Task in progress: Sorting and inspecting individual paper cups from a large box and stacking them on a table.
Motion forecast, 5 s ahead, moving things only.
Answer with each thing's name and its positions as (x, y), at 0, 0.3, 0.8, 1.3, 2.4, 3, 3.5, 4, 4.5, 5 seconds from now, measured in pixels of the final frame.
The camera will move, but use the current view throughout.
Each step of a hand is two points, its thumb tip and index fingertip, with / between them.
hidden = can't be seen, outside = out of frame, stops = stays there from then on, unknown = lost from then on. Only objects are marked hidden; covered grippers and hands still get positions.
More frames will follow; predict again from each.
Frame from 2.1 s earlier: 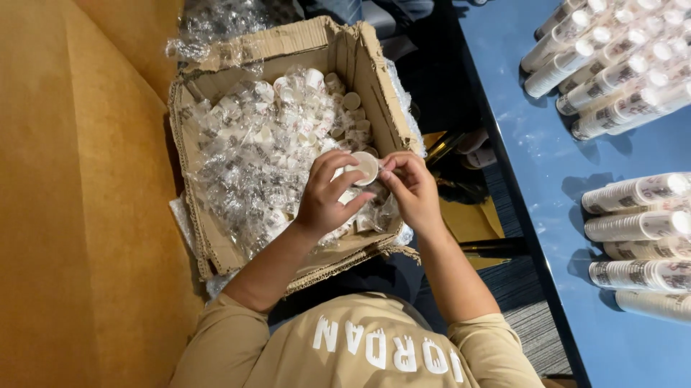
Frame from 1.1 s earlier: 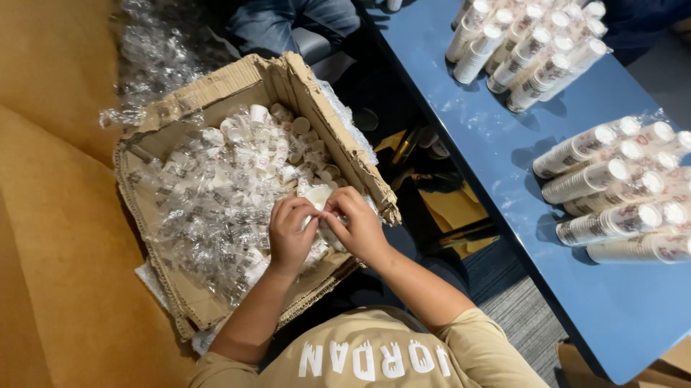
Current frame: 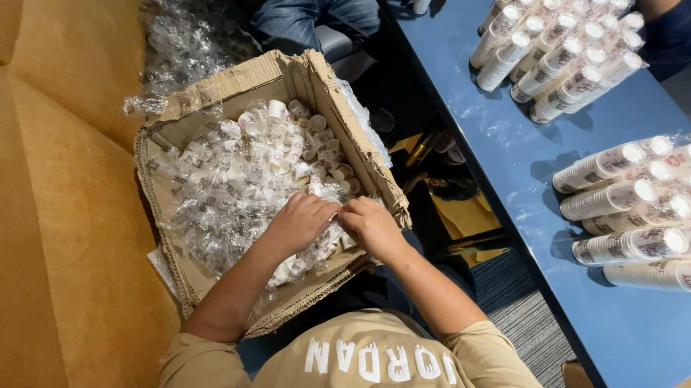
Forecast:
plastic-sleeved stack of paper cups: (333, 213) (340, 210) (342, 207) (345, 209) (330, 201) (349, 243) (363, 235) (383, 178) (430, 144) (546, 92)
left hand: (332, 227)/(337, 206) (333, 226)/(336, 208) (335, 222)/(333, 211) (331, 227)/(330, 212) (327, 172)/(317, 175) (316, 188)/(298, 169) (346, 185)/(341, 179) (361, 153)/(369, 155) (409, 181)/(399, 145) (505, 127)/(505, 94)
right hand: (342, 228)/(340, 220) (344, 226)/(337, 217) (350, 226)/(343, 215) (348, 230)/(342, 218) (344, 235)/(350, 192) (329, 226)/(331, 201) (365, 178)/(358, 180) (377, 193)/(383, 162) (397, 185)/(410, 156) (598, 303)/(623, 301)

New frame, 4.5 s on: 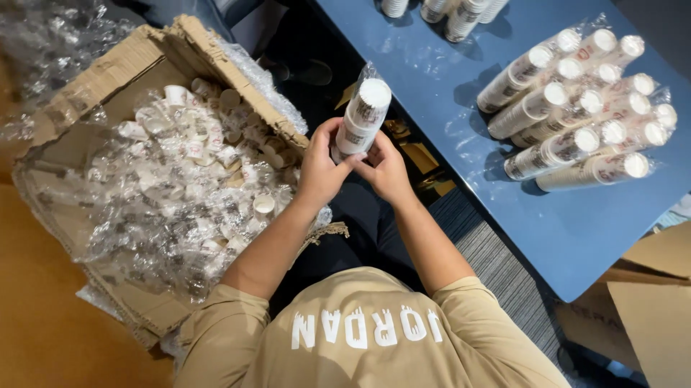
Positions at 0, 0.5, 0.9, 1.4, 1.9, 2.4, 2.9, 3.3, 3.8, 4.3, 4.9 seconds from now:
plastic-sleeved stack of paper cups: (362, 121) (489, 24) (576, 19) (599, 18) (594, 15) stops
unwrapped stack of white paper cups: hidden hidden hidden hidden hidden hidden hidden hidden (290, 210) (291, 198) (293, 195)
heap of clear plastic wrappers: (151, 232) (151, 232) (151, 232) (151, 232) (151, 232) (151, 232) (151, 232) (151, 232) (165, 221) (231, 229) (245, 217)
white paper cup: hidden hidden hidden hidden hidden hidden hidden hidden hidden (173, 184) (186, 170)
left hand: (360, 154)/(342, 118) (452, 71)/(446, 34) (502, 73)/(513, 42) (514, 85)/(528, 54) (482, 75)/(510, 41) (367, 100)/(379, 73) (276, 207)/(276, 196) (274, 204)/(274, 202) (149, 178)/(112, 170) (267, 195)/(265, 179) (173, 178)/(174, 175)
right hand: (350, 161)/(357, 126) (564, 232)/(585, 226) (554, 222)/(579, 216) (554, 217)/(580, 210) (551, 218)/(581, 210) (585, 221)/(606, 212) (341, 198)/(335, 184) (300, 198)/(295, 185) (285, 214)/(281, 190) (285, 207)/(284, 186) (290, 201)/(290, 177)

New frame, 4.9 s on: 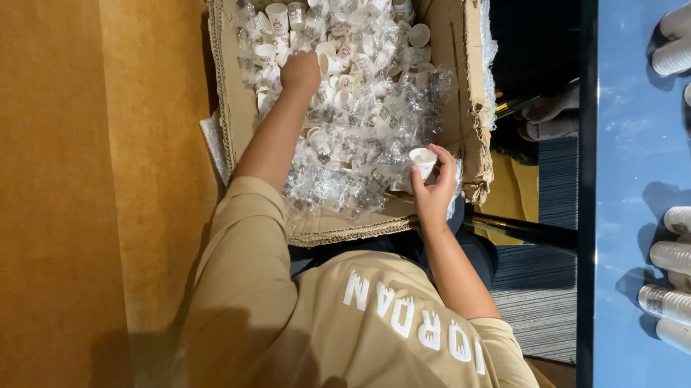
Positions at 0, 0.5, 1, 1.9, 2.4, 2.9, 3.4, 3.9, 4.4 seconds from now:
unwrapped stack of white paper cups: (422, 164) (414, 164) (407, 168) (414, 162) (408, 162) (409, 160) stops
white paper cup: (322, 66) (391, 115) (405, 162) hidden hidden hidden hidden hidden hidden
paper cups with red logos: hidden (328, 72) (341, 63) (396, 140) (400, 131) (418, 154) hidden hidden hidden
left hand: (311, 66)/(312, 64) (386, 114)/(386, 116) (343, 65)/(341, 53) (389, 133)/(395, 131) (400, 132)/(400, 129) (374, 120)/(379, 109) (319, 99)/(312, 84) (321, 82)/(316, 80) (317, 93)/(311, 90)
right hand: (414, 167)/(433, 147) (405, 173)/(436, 150) (400, 178)/(419, 157) (406, 174)/(427, 152) (401, 176)/(420, 149) (402, 178)/(422, 145) stops

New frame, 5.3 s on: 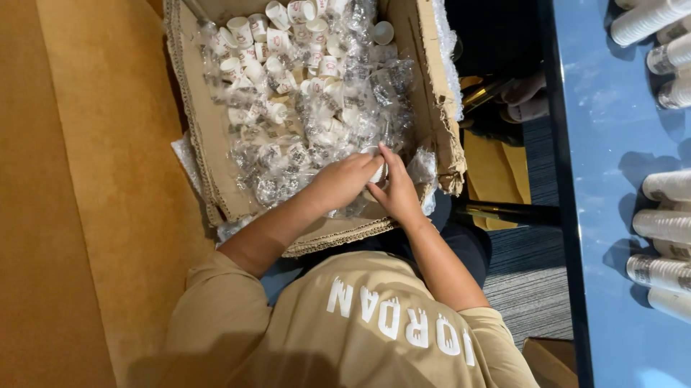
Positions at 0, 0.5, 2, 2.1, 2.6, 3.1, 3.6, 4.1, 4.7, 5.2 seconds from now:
unwrapped stack of white paper cups: (378, 171) (373, 162) (370, 163) (370, 169) (406, 153) (401, 154) (401, 155) (374, 161) (364, 165) (373, 156)
heap of clear plastic wrappers: (324, 140) (324, 140) (324, 140) (324, 140) (326, 142) (253, 92) stops
few nested white paper cups: hidden hidden (341, 131) (356, 154) (414, 146) hidden hidden hidden hidden hidden
short stack of paper cups: hidden hidden hidden hidden hidden hidden (312, 124) (344, 130) (363, 139) (372, 141)
left hand: (365, 168)/(378, 147) (272, 106)/(273, 107) (321, 128)/(327, 120) (341, 142)/(345, 138) (364, 172)/(365, 164) (355, 158)/(355, 154) (337, 148)/(334, 137) (342, 140)/(349, 117) (356, 143)/(356, 130) (363, 147)/(365, 134)
right hand: (366, 184)/(382, 142) (364, 182)/(381, 145) (365, 183)/(381, 147) (366, 184)/(375, 149) (384, 167)/(431, 141) (379, 171)/(425, 141) (379, 171)/(426, 140) (366, 180)/(393, 137) (355, 188)/(377, 141) (359, 183)/(386, 137)

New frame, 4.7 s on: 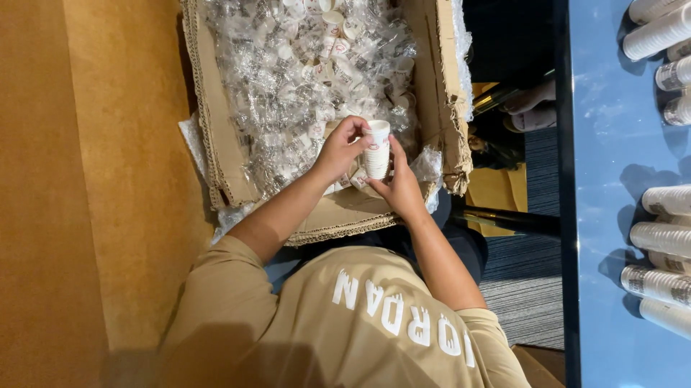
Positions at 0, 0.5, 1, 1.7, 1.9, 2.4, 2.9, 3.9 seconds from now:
unwrapped stack of white paper cups: (376, 161) (385, 152) (403, 146) (366, 171) (367, 171) (375, 161) stops
white paper cup: hidden hidden (355, 145) (358, 162) (364, 162) (375, 148) hidden hidden
white paper cup: hidden hidden hidden hidden hidden (326, 52) (345, 69) (374, 143)
left hand: (370, 138)/(371, 125) (376, 143)/(379, 130) (351, 139)/(349, 136) (357, 147)/(350, 149) (365, 137)/(362, 139) (322, 61)/(311, 45) (340, 61)/(334, 49) (313, 75)/(311, 74)
right hand: (365, 183)/(391, 137) (369, 178)/(401, 134) (382, 168)/(427, 133) (372, 188)/(373, 142) (366, 195)/(367, 148) (368, 191)/(388, 138) (367, 192)/(387, 141) (368, 189)/(392, 137)

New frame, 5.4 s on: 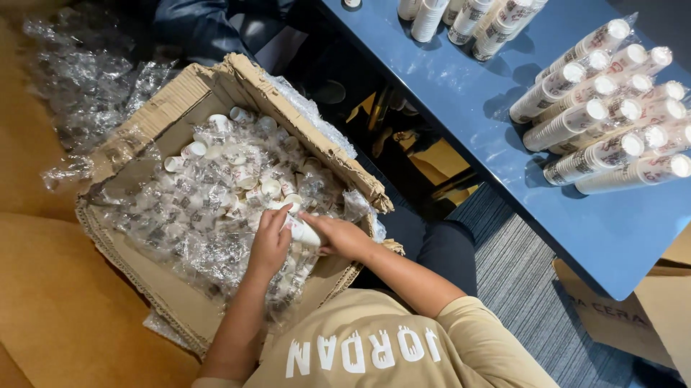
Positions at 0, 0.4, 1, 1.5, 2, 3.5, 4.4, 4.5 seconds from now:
paper cup with red logo: hidden hidden hidden hidden hidden (259, 217) (275, 216) (275, 216)
left hand: (286, 226)/(289, 204) (285, 226)/(278, 200) (281, 225)/(267, 201) (271, 227)/(270, 215) (271, 249)/(271, 252) (268, 219)/(250, 214) (278, 223)/(274, 215) (277, 224)/(274, 215)
right hand: (320, 253)/(299, 212) (319, 253)/(297, 212) (315, 252)/(294, 212) (309, 250)/(297, 205) (314, 247)/(311, 197) (311, 258)/(298, 212) stops

